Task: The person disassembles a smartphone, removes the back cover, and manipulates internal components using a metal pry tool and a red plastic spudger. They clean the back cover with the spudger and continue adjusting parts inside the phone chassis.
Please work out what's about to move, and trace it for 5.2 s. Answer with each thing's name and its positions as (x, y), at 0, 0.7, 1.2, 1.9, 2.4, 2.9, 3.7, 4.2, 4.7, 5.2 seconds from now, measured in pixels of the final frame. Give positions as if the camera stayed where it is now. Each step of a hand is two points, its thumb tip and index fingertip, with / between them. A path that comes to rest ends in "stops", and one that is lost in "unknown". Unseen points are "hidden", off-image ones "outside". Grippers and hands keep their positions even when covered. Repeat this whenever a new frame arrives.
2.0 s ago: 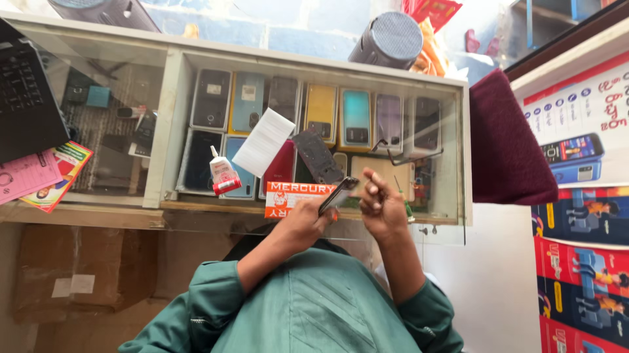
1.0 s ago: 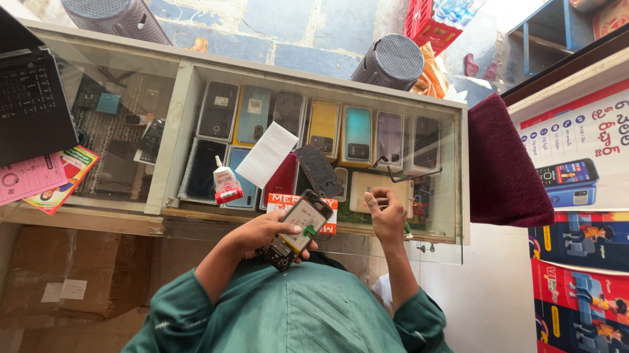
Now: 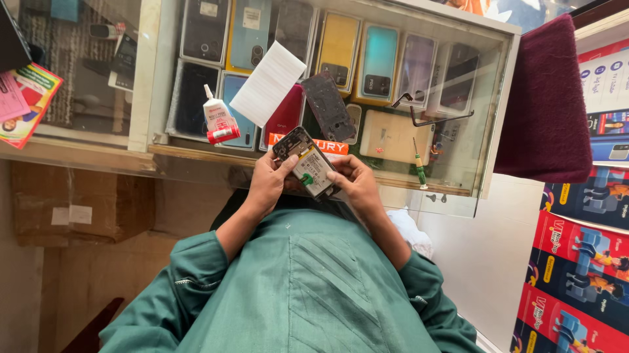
opened smartphone with exposed battery: (307, 163) (324, 174) (366, 203) (387, 209) (338, 201) (296, 199) (262, 212) (282, 216) (316, 203) (322, 184)
small dark plastic corner piece: (403, 97) (396, 96) (453, 111) (447, 169) (366, 150) (334, 150) (298, 165) (309, 165) (337, 149) (334, 129)
left hand: (297, 154)/(301, 146) (314, 152)/(321, 143) (357, 180)/(364, 166) (385, 188)/(392, 170) (342, 177)/(345, 157) (300, 174)/(305, 159) (276, 154)/(276, 168) (284, 155)/(289, 169) (294, 144)/(329, 151) (270, 132)/(341, 137)
right hand: (327, 170)/(328, 162) (400, 89)/(403, 83) (462, 108)/(458, 103) (441, 158)/(448, 151) (378, 144)/(371, 138) (341, 151)/(341, 138) (303, 167)/(306, 152) (315, 175)/(312, 144) (382, 153)/(366, 136) (430, 130)/(430, 116)

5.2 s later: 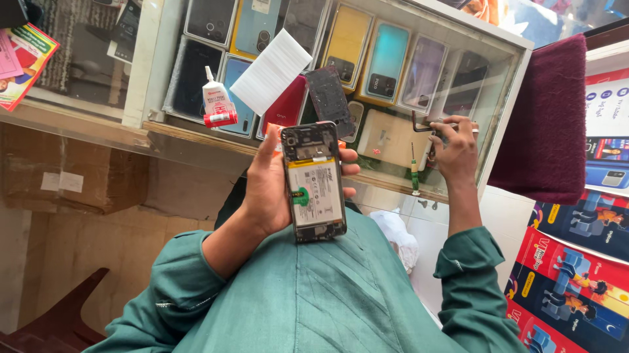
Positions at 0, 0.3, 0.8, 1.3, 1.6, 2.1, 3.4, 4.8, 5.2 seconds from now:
opened smartphone with exposed battery: (313, 181) (311, 175) (301, 164) (296, 162) (288, 157) (289, 157) (302, 263) (242, 244) (319, 218)
long L-shaped red-black plastic strip: (432, 129) (440, 125) (427, 148) (399, 160) (386, 169) (352, 150) (338, 253) (364, 184) (385, 158)
small dark plastic corner piece: (331, 127) (325, 123) (307, 112) (298, 111) (281, 109) (277, 109) (328, 228) (269, 205) (348, 179)
left hand: (266, 124)/(338, 136) (261, 122)/(329, 126) (248, 117)/(317, 114) (243, 118)/(310, 113) (228, 120)/(295, 108) (226, 122)/(292, 108) (292, 218)/(340, 232) (229, 182)/(282, 208) (297, 157)/(351, 179)
right hand: (430, 136)/(431, 123) (429, 125)/(429, 122) (455, 132)/(452, 124) (415, 142)/(405, 130) (391, 158)/(389, 144) (356, 172)/(363, 156) (336, 261)/(346, 251) (365, 191)/(371, 184) (373, 191)/(375, 176)

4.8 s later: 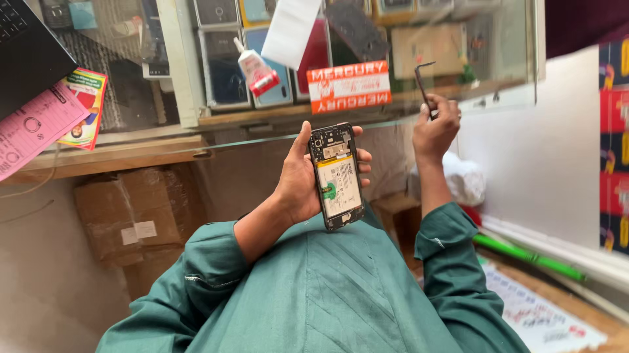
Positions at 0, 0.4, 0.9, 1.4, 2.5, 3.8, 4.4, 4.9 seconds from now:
opened smartphone with exposed battery: (336, 176) (398, 124) (415, 109) (405, 97) (395, 79) (414, 79) (413, 82) (419, 74)
long L-shaped red-black plastic strip: (423, 88) (457, 15) stops
small dark plastic corner piece: (348, 127) (413, 72) (423, 58) (421, 45) (461, 37) hidden hidden hidden
small copper flex cable: hidden hidden hidden hidden (481, 42) (438, 52) (415, 50) (413, 45)
left hand: (303, 121)/(359, 129) (356, 72)/(415, 74) (379, 61)/(430, 66) (379, 49)/(418, 54) (349, 29)/(411, 30) (385, 44)/(422, 44) (411, 64)/(414, 55) (413, 53)/(410, 25)
right hand: (424, 99)/(428, 88) (441, 77)/(435, 64) (426, 55)/(423, 51) (423, 65)/(424, 42) (484, 33)/(491, 21) (447, 55)/(452, 49) (425, 53)/(433, 26) (454, 30)/(450, 26)

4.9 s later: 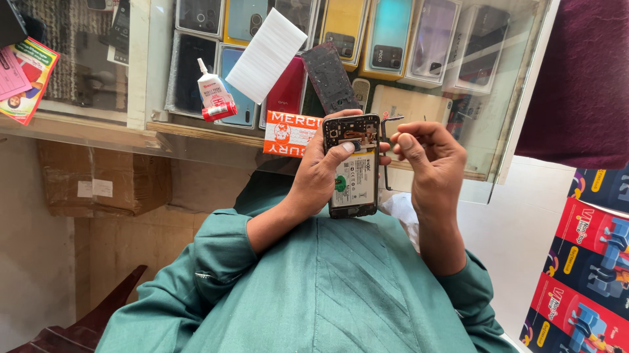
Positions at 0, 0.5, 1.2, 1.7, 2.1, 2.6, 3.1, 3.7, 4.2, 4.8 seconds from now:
opened smartphone with exposed battery: (353, 167) (357, 170) (357, 171) (358, 174) (356, 175) (359, 177) (362, 178) (359, 180) stops
small copper flex cable: (356, 136) (361, 142) (366, 143) (366, 145) (364, 146) (366, 150) (369, 152) (365, 155) stops
left hand: (351, 146)/(359, 115) (355, 152)/(362, 118) (362, 150)/(366, 123) (364, 152)/(368, 125) (362, 154)/(365, 125) (366, 158)/(369, 126) (369, 158)/(370, 122) (366, 161)/(361, 121) (366, 165)/(363, 123) (363, 160)/(359, 120)
right hand: (400, 134)/(400, 127) (386, 146)/(388, 136) (385, 144)/(387, 138) (385, 147)/(388, 140) (389, 146)/(387, 139) (384, 152)/(389, 143) (386, 153)/(388, 142) (384, 159)/(384, 146) stops

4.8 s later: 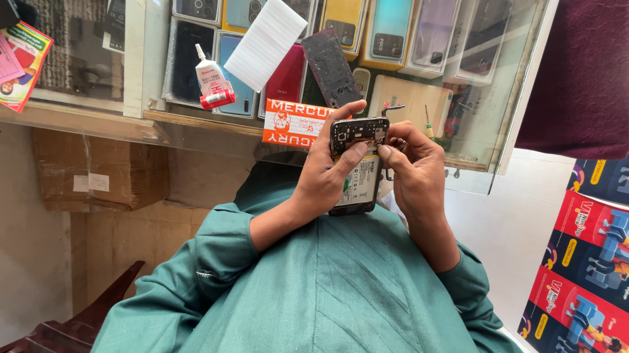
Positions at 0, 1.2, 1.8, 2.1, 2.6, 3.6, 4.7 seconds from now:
small copper flex cable: (366, 141) hidden hidden hidden hidden (360, 154) (359, 167)
left hand: (365, 145)/(361, 104) (367, 170)/(365, 114) (368, 170)/(364, 115) (366, 168)/(361, 114) (362, 169)/(360, 113) (361, 161)/(358, 107) (374, 174)/(372, 124)
right hand: (383, 148)/(382, 132) (382, 163)/(388, 158) (381, 165)/(388, 158) (380, 165)/(391, 158) (379, 172)/(396, 157) (383, 157)/(387, 149) (386, 171)/(388, 159)

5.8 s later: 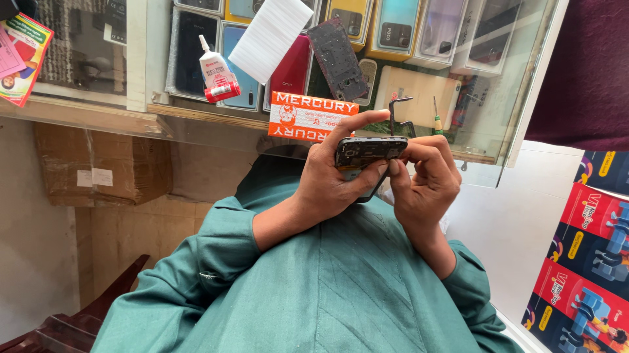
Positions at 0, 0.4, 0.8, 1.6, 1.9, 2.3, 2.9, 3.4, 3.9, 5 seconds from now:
opened smartphone with exposed battery: (369, 164) (367, 163) (372, 164) (375, 161) (362, 156) (332, 147) (304, 143) (283, 126) (294, 129) (302, 134)
small dark plastic corner piece: (409, 126) (409, 126) (409, 126) (409, 126) (409, 126) (409, 126) (409, 126) (409, 126) (409, 129) (320, 73)
small copper flex cable: hidden hidden hidden hidden (364, 137) (332, 114) (303, 111) (282, 91) (295, 94) (305, 106)
left hand: (382, 166)/(381, 112) (381, 166)/(379, 112) (385, 172)/(382, 115) (387, 168)/(384, 110) (378, 147)/(374, 98) (333, 114)/(345, 97) (301, 109)/(314, 89) (278, 87)/(300, 81) (265, 73)/(318, 79) (266, 80)/(323, 93)
right hand: (391, 156)/(399, 148) (392, 163)/(395, 148) (394, 169)/(397, 152) (396, 163)/(397, 153) (397, 145)/(404, 130) (381, 276)/(348, 272) (351, 325)/(336, 320) (344, 160)/(349, 166) (411, 130)/(418, 130) (331, 86)/(334, 83)

